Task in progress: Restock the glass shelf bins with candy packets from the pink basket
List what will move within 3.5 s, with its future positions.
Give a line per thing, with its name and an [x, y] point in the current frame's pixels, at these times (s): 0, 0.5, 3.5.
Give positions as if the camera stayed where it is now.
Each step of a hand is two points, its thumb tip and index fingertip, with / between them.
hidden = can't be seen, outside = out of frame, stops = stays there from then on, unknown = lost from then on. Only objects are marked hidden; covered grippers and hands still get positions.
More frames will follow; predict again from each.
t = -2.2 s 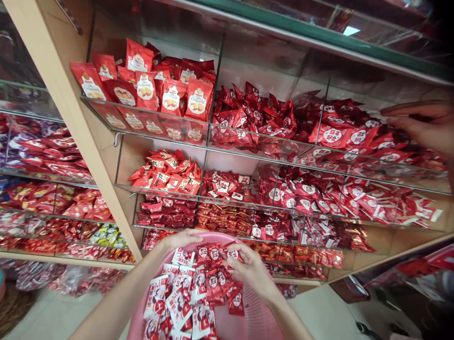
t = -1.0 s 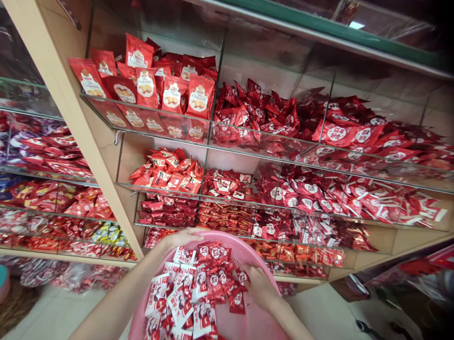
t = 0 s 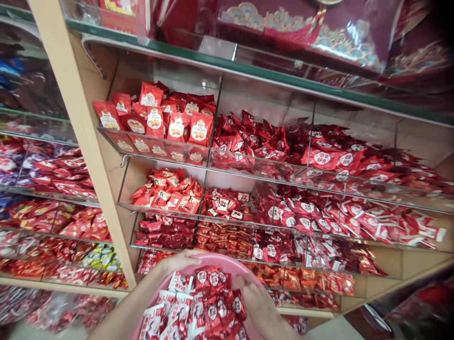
pink plastic basket: [202, 310] [209, 295] [211, 302]
right hand: [253, 291]/[238, 278] [287, 154]/[285, 148] [239, 238]/[238, 235]

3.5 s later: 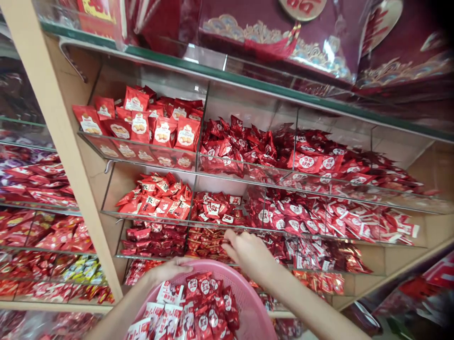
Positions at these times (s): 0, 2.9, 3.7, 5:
pink plastic basket: [201, 314] hidden outside outside
small red candy packet with round white logo: hidden hidden [203, 285] [189, 292]
right hand: [228, 244]/[228, 241] [222, 310]/[223, 312] [211, 284]/[211, 290] [197, 286]/[201, 293]

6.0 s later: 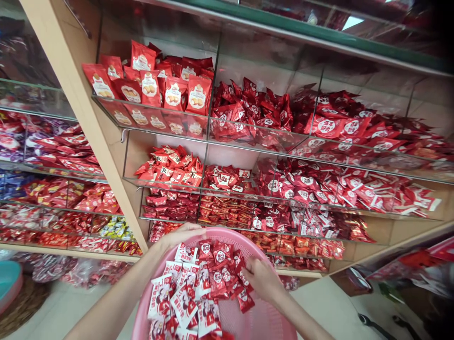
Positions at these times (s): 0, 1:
pink plastic basket: [213, 297] [207, 274]
left hand: [206, 231]/[205, 241] [202, 237]/[210, 225]
right hand: [246, 267]/[248, 273] [243, 266]/[243, 260]

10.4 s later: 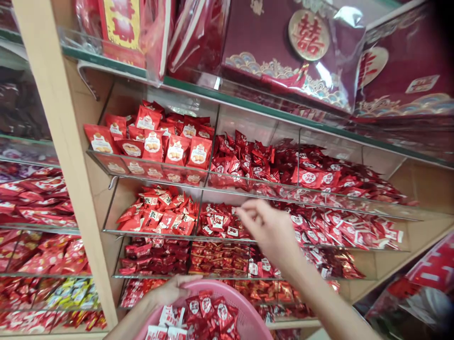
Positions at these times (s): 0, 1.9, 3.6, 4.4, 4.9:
pink plastic basket: hidden outside [202, 313] [201, 335] [199, 338]
small red candy packet with round white logo: hidden hidden hidden [226, 231] outside
right hand: [238, 213]/[239, 215] [211, 322]/[209, 328] [237, 155]/[235, 155] [234, 221]/[235, 226] [225, 316]/[230, 322]

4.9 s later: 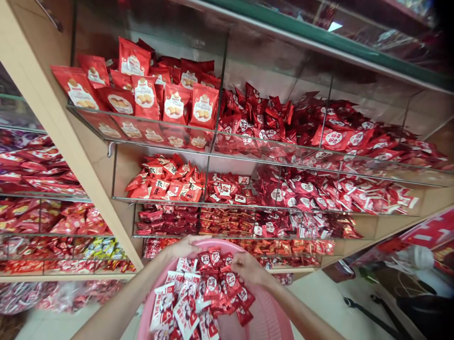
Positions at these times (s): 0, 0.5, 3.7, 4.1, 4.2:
pink plastic basket: [210, 281] [208, 283] [213, 266] [213, 268] [213, 270]
right hand: [232, 266]/[236, 270] [229, 244]/[235, 253] [268, 144]/[260, 143] [252, 131]/[246, 132] [256, 128]/[253, 130]

